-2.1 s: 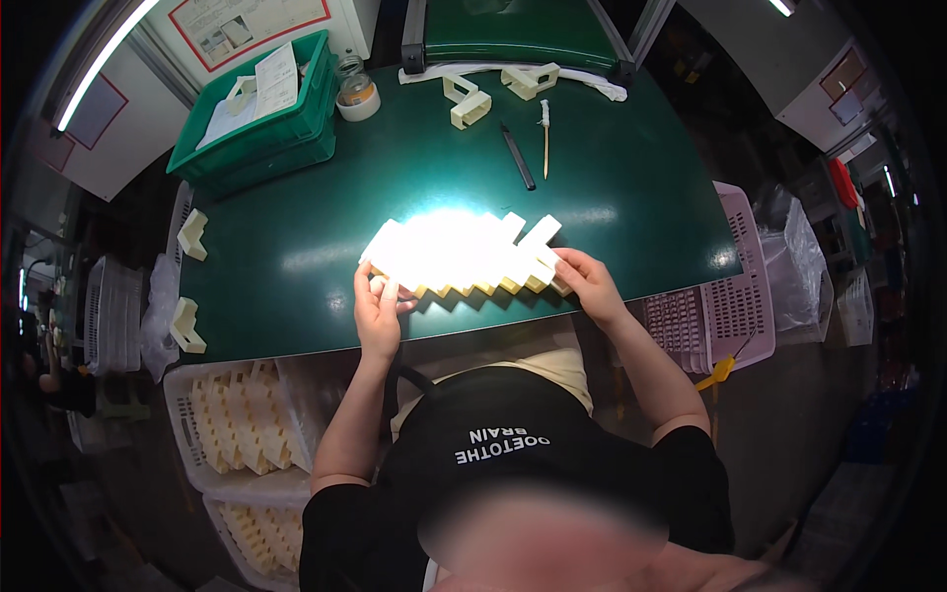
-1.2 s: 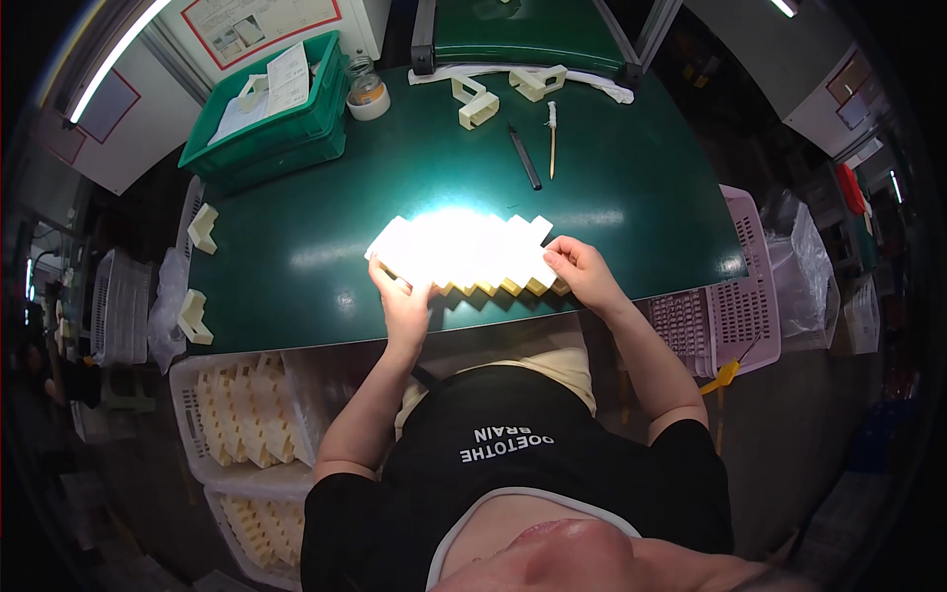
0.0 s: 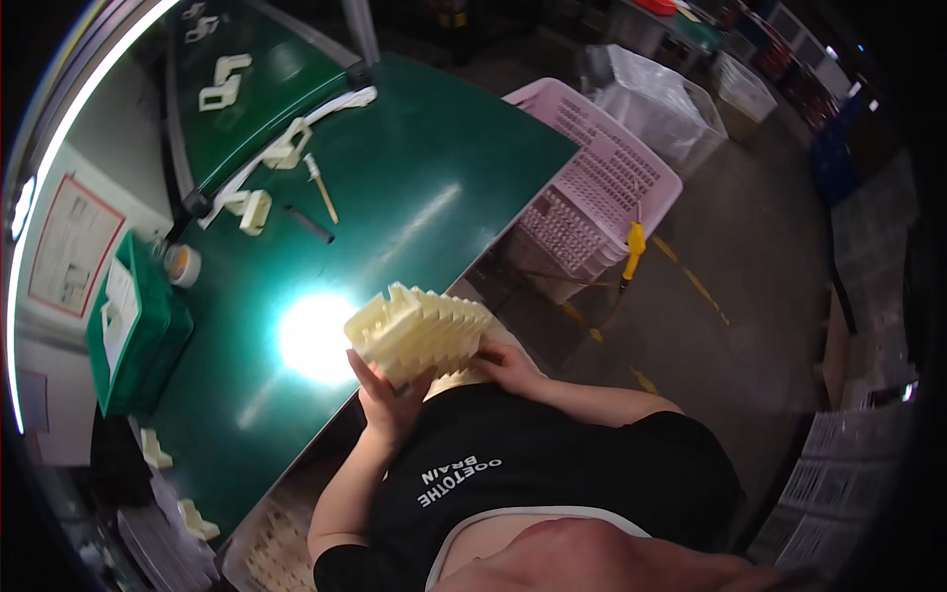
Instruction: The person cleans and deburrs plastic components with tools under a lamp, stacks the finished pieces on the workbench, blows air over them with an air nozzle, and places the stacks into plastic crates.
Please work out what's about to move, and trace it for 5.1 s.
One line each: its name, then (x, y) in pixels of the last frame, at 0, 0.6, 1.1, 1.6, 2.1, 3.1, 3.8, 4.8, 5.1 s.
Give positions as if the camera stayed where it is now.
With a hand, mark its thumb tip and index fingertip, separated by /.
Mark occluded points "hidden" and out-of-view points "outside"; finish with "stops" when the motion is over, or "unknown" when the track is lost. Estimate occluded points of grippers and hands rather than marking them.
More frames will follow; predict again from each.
stack of cream plastic components: (417, 334) (440, 337) (428, 340) (421, 337) (419, 333) (387, 343) (362, 345) (279, 571) outside
yellow air blow gun: (635, 243) (635, 243) (657, 240) (573, 368) (581, 347) hidden hidden hidden hidden
left hand: (430, 378)/(344, 346) (446, 381)/(374, 362) (438, 382)/(363, 360) (433, 376)/(355, 361) (447, 373)/(405, 349) (436, 363)/(355, 348) (386, 388)/(282, 421) (306, 589)/(297, 578) outside/(299, 587)
right hand: (472, 365)/(465, 356) (643, 257)/(662, 258) (645, 240)/(660, 240) (567, 392)/(572, 374) (582, 366)/(583, 354) (521, 325)/(511, 320) (462, 326)/(454, 320) (289, 546)/(286, 550) (269, 578)/(258, 579)

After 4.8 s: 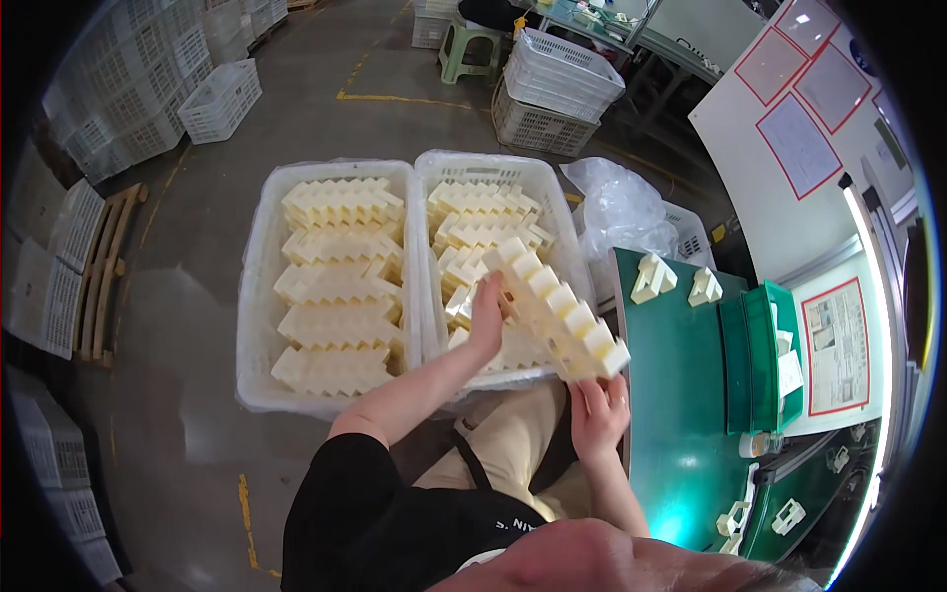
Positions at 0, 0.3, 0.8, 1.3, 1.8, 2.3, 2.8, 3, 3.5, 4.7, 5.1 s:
stack of cream plastic components: (555, 311) (501, 210) (486, 192) (482, 188) (482, 190) (497, 192) stops
left hand: (494, 277)/(505, 273) (462, 207)/(468, 217) (468, 203)/(465, 206) (457, 198)/(457, 198) (452, 199)/(455, 201) (446, 206)/(451, 209) (508, 205)/(501, 186) (639, 280)/(652, 262) (666, 440)/(684, 417) (637, 517)/(673, 492) (638, 511)/(671, 500)
right hand: (579, 385)/(583, 383) (536, 250)/(546, 237) (521, 192)/(530, 194) (513, 187)/(525, 191) (508, 190)/(527, 179) (465, 270)/(462, 245) (644, 459)/(654, 445) (639, 491)/(650, 480) (624, 536)/(644, 521) (645, 504)/(657, 498) (638, 517)/(656, 503)

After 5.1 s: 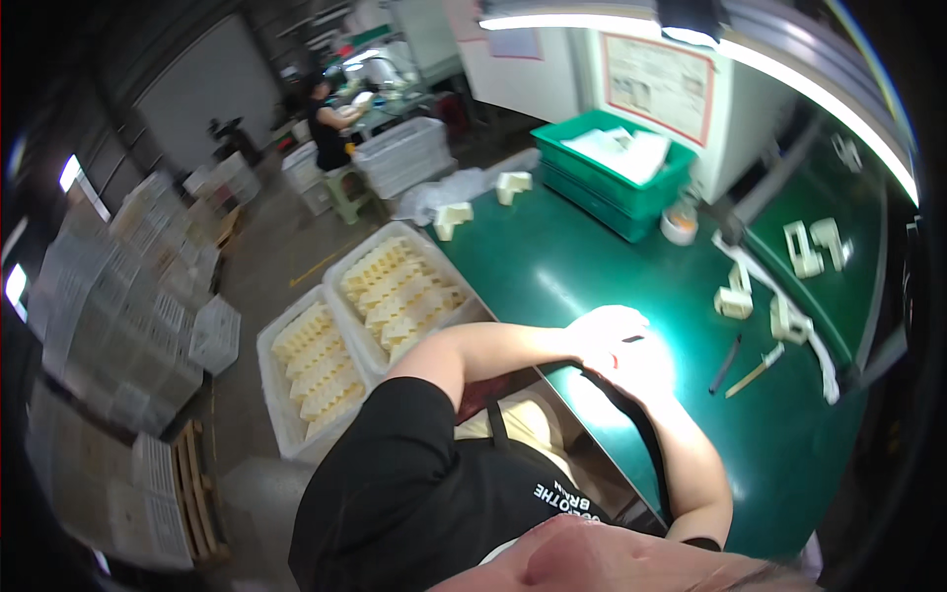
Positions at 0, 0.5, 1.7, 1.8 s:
left hand: (618, 367)/(644, 333) (657, 338)/(669, 310) (680, 491)/(732, 449) (680, 497)/(733, 456)
right hand: (592, 366)/(614, 345) (656, 333)/(659, 332) (779, 399)/(778, 386) (781, 402)/(781, 395)

